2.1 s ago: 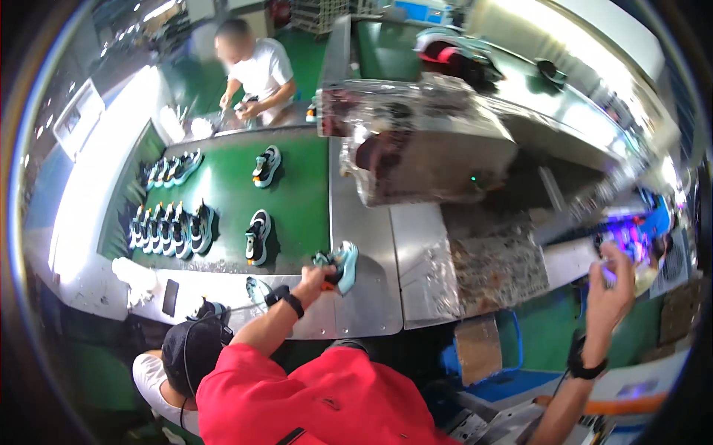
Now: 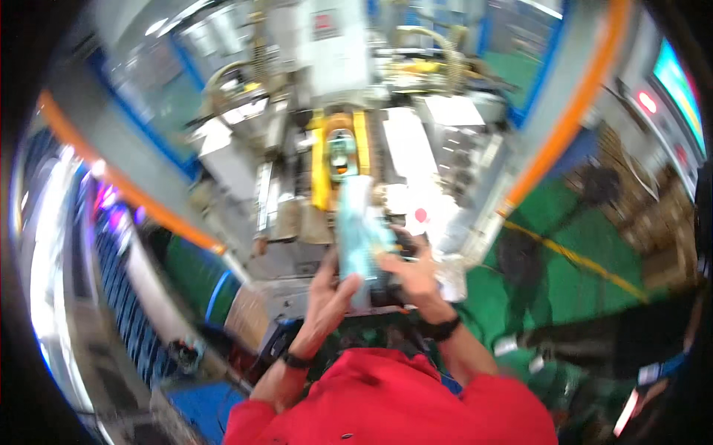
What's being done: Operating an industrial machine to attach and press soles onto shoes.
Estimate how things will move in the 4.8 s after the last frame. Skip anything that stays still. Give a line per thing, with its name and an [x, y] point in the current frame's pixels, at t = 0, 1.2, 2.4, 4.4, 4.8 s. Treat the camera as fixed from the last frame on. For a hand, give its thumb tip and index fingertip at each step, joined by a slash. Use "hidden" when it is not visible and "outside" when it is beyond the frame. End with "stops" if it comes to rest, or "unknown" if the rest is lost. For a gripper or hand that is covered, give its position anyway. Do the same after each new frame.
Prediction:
black and turquoise sneaker: [368, 239] [345, 157] [331, 159] hidden hidden
black and turquoise sneaker: [341, 154] [259, 251] [281, 370] outside outside
left hand: [343, 270]/[335, 244] [272, 293]/[275, 281] [297, 394]/[302, 387] outside outside
right hand: [371, 263]/[381, 229] [343, 144]/[358, 136] [311, 304]/[308, 298] unknown

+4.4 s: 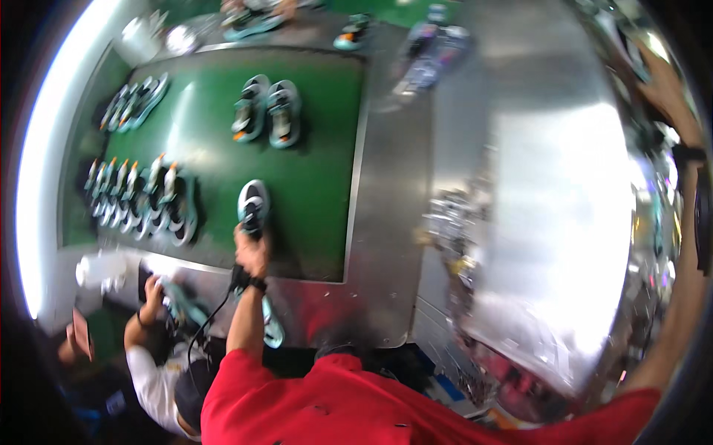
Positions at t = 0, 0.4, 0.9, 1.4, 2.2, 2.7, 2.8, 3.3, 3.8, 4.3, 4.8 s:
black and turquoise sneaker: hidden [675, 270] outside outside outside outside outside outside outside hidden hidden
black and turquoise sneaker: hidden hidden hidden outside outside outside outside outside [421, 432] [367, 327] [312, 146]
left hand: [264, 234]/[244, 224] [332, 275]/[325, 259] outside/[508, 438] outside outside outside outside outside/[448, 442] [413, 437]/[411, 426] [368, 338]/[361, 331] [308, 156]/[301, 149]

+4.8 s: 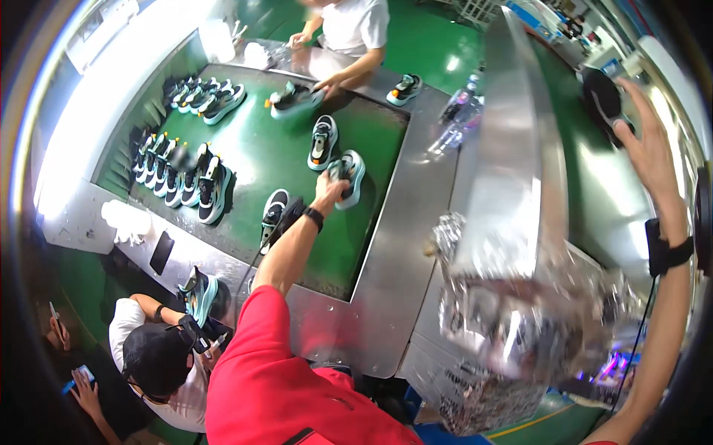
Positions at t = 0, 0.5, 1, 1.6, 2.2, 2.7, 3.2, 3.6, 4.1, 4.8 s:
black and turquoise sneaker: [346, 178] [337, 149] stops
black and turquoise sneaker: [603, 102] [606, 120] [662, 269] outside outside outside outside outside outside hidden
black and turquoise sneaker: hidden hidden hidden hidden outside outside outside outside outside [373, 429]
left hand: [342, 184]/[337, 177] [372, 288]/[370, 283] [439, 399]/[438, 412] outside outside outside outside outside outside [360, 413]/[359, 410]
right hand: [623, 119]/[622, 79] [623, 125]/[631, 116] unknown

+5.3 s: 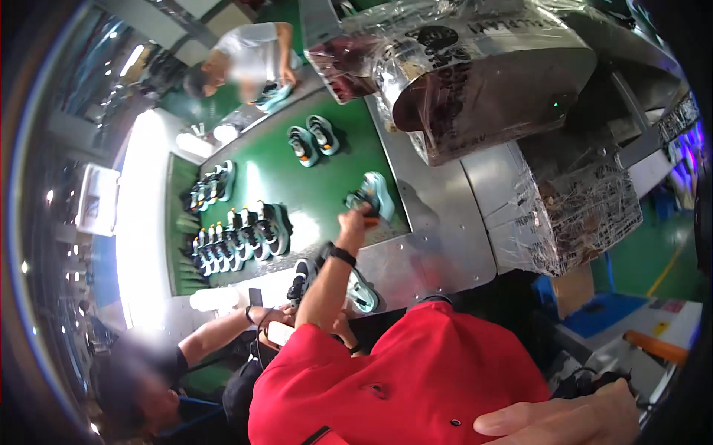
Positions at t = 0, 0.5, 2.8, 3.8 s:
black and turquoise sneaker: [372, 199] [347, 127] hidden hidden
black and turquoise sneaker: hidden hidden [583, 172] [570, 182]
left hand: [369, 203]/[368, 204] [369, 144]/[361, 142] [585, 142]/[580, 137] [555, 150]/[544, 146]
right hand: outside [568, 431]/[557, 372] unknown

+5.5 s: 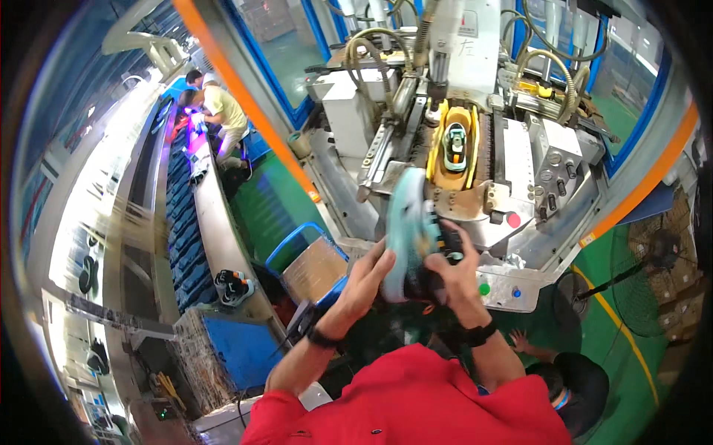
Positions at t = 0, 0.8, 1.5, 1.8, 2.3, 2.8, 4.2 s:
black and turquoise sneaker: [418, 239] [565, 200] [459, 150] [454, 141] [454, 141] [454, 141] hidden
black and turquoise sneaker: [455, 147] [458, 139] [309, 227] [329, 273] [358, 287] [325, 355] outside
left hand: [388, 252]/[391, 238] [461, 152]/[453, 148] [302, 278]/[297, 267] [317, 311]/[316, 305] [344, 331]/[338, 322] [342, 365]/[339, 360] outside
right hand: [426, 260]/[439, 225] [572, 201]/[584, 189] [455, 141]/[470, 136] [424, 189]/[424, 175] [392, 265]/[391, 259] [398, 260]/[394, 252] [111, 427]/[106, 414]

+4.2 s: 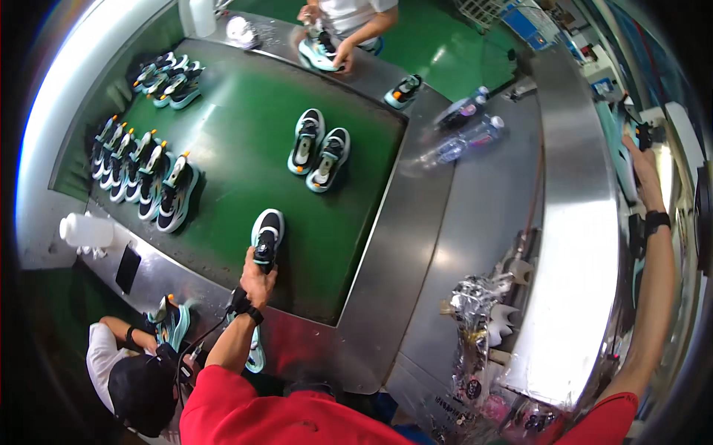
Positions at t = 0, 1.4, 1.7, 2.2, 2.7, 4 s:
black and turquoise sneaker: [622, 145] outside outside outside outside outside
left hand: [272, 268]/[251, 247] outside outside outside outside outside
right hand: [624, 138]/[624, 147] outside outside outside outside outside

